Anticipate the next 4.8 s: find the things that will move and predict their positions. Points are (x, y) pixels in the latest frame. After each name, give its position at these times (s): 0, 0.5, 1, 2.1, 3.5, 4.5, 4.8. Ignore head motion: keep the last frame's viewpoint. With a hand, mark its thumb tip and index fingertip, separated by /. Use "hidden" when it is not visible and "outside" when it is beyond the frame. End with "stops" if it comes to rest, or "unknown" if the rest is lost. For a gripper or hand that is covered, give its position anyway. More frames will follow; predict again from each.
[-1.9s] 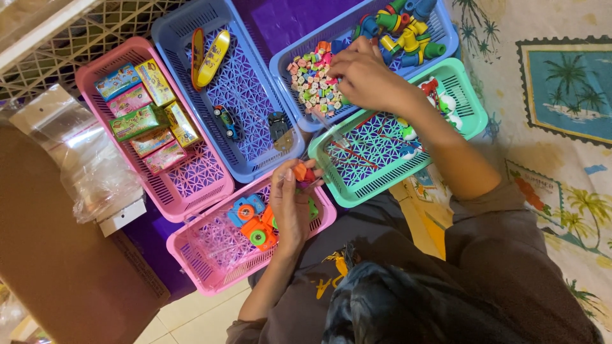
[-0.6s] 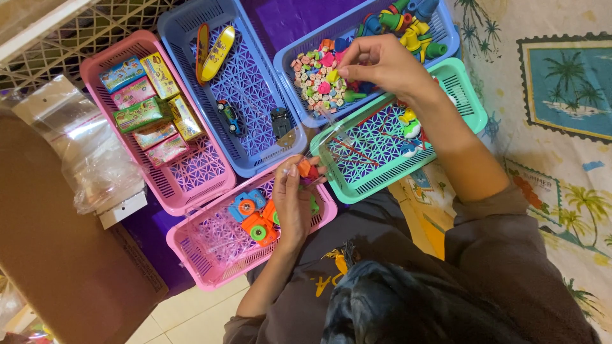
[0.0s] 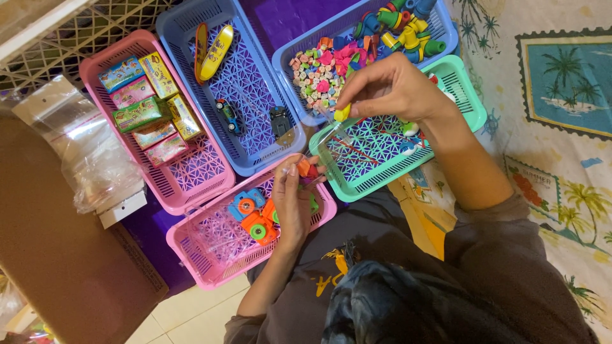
clear plastic bag with colorful balloons: (321, 151) (321, 153) (321, 151) (297, 145) (300, 151) (323, 155) (324, 167)
small yellow balloon: (342, 113) (346, 113) (338, 107) hidden (303, 164) (317, 170) (327, 178)
small blue balloon: hidden hidden hidden hidden hidden (353, 134) (319, 164)
left hand: (294, 169)/(300, 157) (294, 171)/(301, 159) (295, 171)/(301, 159) (275, 169)/(293, 155) (279, 167)/(299, 173) (290, 176)/(305, 162) (297, 180)/(315, 174)
right hand: (348, 116)/(339, 104) (347, 80)/(326, 101) (342, 107)/(339, 96) (303, 181)/(284, 175) (363, 83)/(378, 89) (359, 123)/(356, 125) (323, 161)/(325, 159)

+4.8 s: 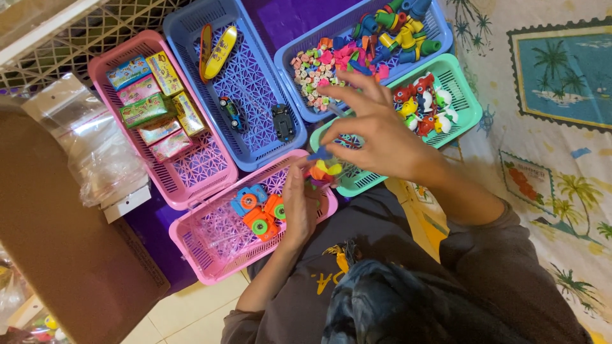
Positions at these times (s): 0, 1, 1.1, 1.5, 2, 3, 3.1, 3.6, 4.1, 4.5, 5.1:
clear plastic bag with colorful balloons: (325, 156) (344, 137) (339, 146) (324, 173) (299, 190) (239, 269) (235, 272) (219, 265) (225, 262) (208, 277) (171, 310)
small yellow balloon: (328, 168) (336, 153) (335, 161) (330, 177) (313, 190) hidden hidden hidden hidden (218, 277) (187, 304)
small blue balloon: (320, 155) (318, 154) (319, 165) (319, 188) (304, 207) (245, 283) (242, 284) (229, 288) (216, 291) (206, 294) (178, 327)
thin clear adhesive backing strip: hidden hidden hidden hidden hidden hidden hidden hidden hidden (217, 231) (198, 245)
left hand: (299, 170)/(317, 164) (317, 174)/(308, 154) (312, 176)/(300, 151) (307, 176)/(296, 172) (269, 188)/(268, 185) (235, 250)/(225, 240) (231, 255)/(219, 246) (223, 254)/(217, 246) (224, 254)/(220, 244) (188, 271)/(187, 260) (146, 315)/(142, 306)
right hand: (325, 149)/(326, 147) (346, 147)/(338, 144) (347, 157)/(340, 151) (338, 167)/(331, 161) (322, 177)/(317, 173) (218, 262)/(214, 267) (216, 261)/(212, 266) (207, 256)/(204, 261) (219, 233)/(217, 241) (227, 205)/(221, 208) (218, 205)/(212, 207)

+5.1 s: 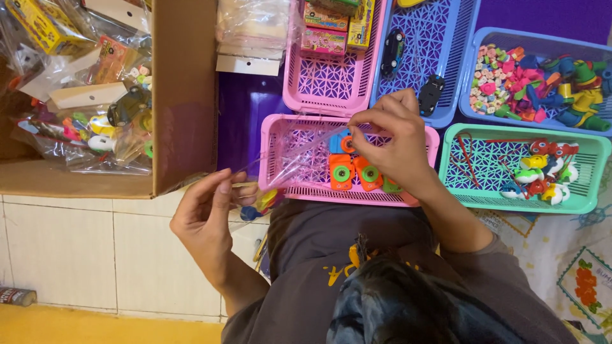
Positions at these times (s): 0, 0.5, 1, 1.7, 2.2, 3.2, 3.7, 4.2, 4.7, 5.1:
clear plastic bag with colorful balloons: (251, 194) (234, 196) (230, 197) (240, 191) (248, 189) (354, 171) (373, 184) (377, 183) (380, 188) (379, 188)
small yellow balloon: (268, 198) (246, 202) (241, 203) (255, 199) (262, 199) (360, 180) (380, 191) (385, 192) (395, 196) (392, 194)
small blue balloon: (249, 213) (228, 220) (224, 220) (237, 214) (244, 213) (339, 189) (359, 200) (363, 195) (372, 201) (369, 197)
left hand: (227, 182)/(226, 171) (201, 191)/(200, 179) (196, 192)/(195, 180) (217, 184)/(217, 173) (223, 183)/(222, 172) (320, 155)/(320, 145) (330, 166)/(335, 169) (334, 172)/(338, 178) (336, 177)/(340, 186) (339, 176)/(341, 183)
right hand: (352, 127)/(351, 125) (337, 128)/(337, 127) (333, 128)/(333, 126) (339, 129)/(332, 128) (349, 123)/(340, 117) (371, 144)/(359, 133) (397, 154)/(392, 158) (406, 160)/(401, 170) (420, 161)/(412, 171) (423, 163)/(413, 176)

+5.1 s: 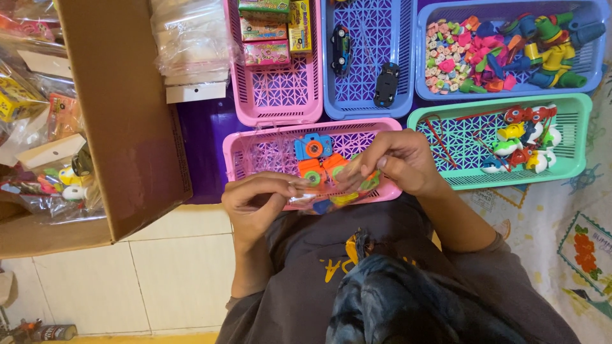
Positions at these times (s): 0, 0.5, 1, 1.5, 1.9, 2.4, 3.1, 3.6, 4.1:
clear plastic bag with colorful balloons: (331, 194) (330, 185) (327, 174) (336, 173) (346, 177) (350, 175) (356, 161) (357, 160) (322, 144)
small yellow balloon: (344, 199) (342, 186) (342, 174) (350, 172) hidden hidden (373, 163) (371, 164) (323, 141)
small blue balloon: (322, 205) (321, 193) (321, 177) (331, 176) (347, 185) (348, 179) (353, 167) (352, 172) (308, 148)
left hand: (292, 188)/(293, 195) (291, 178)/(298, 182) (303, 162)/(302, 159) (319, 162)/(312, 151) (360, 178)/(351, 151) (372, 159)/(375, 157) (360, 140)/(366, 135) (364, 158)/(363, 132) (290, 163)/(294, 155)
right hand: (368, 163)/(362, 176) (382, 164)/(365, 172) (361, 158)/(364, 152) (377, 152)/(378, 123) (366, 171)/(363, 166) (383, 159)/(371, 156) (412, 146)/(393, 135) (403, 138)/(384, 141) (382, 140)/(361, 119)

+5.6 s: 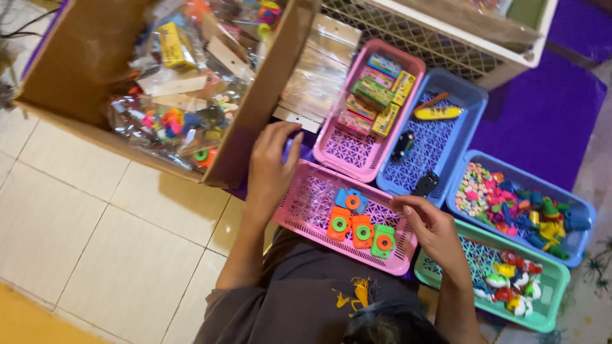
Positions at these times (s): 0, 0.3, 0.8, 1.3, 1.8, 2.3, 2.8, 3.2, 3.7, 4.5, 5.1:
empty clear plastic bag: hidden hidden hidden hidden hidden hidden (309, 83) (310, 85) (307, 100) (426, 203) (462, 222)
left hand: (298, 137)/(300, 128) (303, 125)/(308, 118) (299, 120)/(307, 110) (308, 113)/(308, 108) (304, 109)/(311, 102) (297, 108)/(314, 92) (300, 106)/(305, 106) (307, 105)/(312, 93) (304, 123)/(305, 126) (403, 205)/(396, 191) (418, 199)/(416, 198)
right hand: (405, 207)/(393, 196) (409, 211)/(398, 199) (409, 214)/(398, 202) (410, 218)/(398, 210) (409, 220)/(396, 212) (409, 220)/(397, 211) (406, 219)/(394, 209) (406, 219)/(394, 210) (407, 219)/(395, 205) (441, 242)/(449, 195) (510, 244)/(511, 245)

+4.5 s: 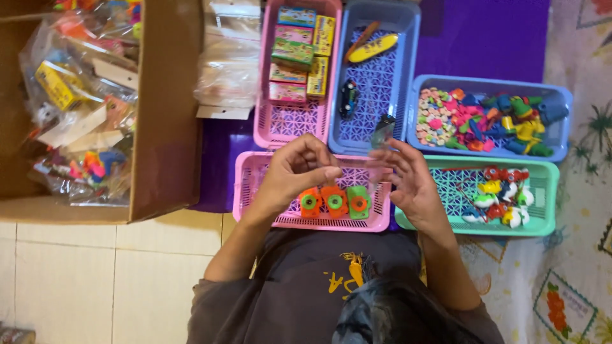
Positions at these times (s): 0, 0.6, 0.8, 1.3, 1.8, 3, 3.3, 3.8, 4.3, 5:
empty clear plastic bag: (363, 161) (409, 166) (414, 183) (427, 190) (403, 225) (453, 161) (470, 152) (467, 148) (460, 154) (460, 155)
left hand: (337, 173)/(326, 160) (358, 158)/(358, 157) (375, 166)/(393, 170) (407, 195)/(414, 194) (407, 221)/(409, 222) (452, 166)/(461, 160) (460, 147)/(464, 145) (464, 138)/(459, 142) (458, 144)/(455, 148) (454, 145)/(452, 150)
right hand: (389, 196)/(391, 141) (463, 172)/(465, 173) (452, 193)/(450, 196) (471, 200)/(461, 174) (420, 214)/(419, 202) (454, 176)/(449, 174) (498, 160)/(497, 149) (530, 137)/(523, 117) (544, 136)/(541, 127) (544, 129)/(559, 128)

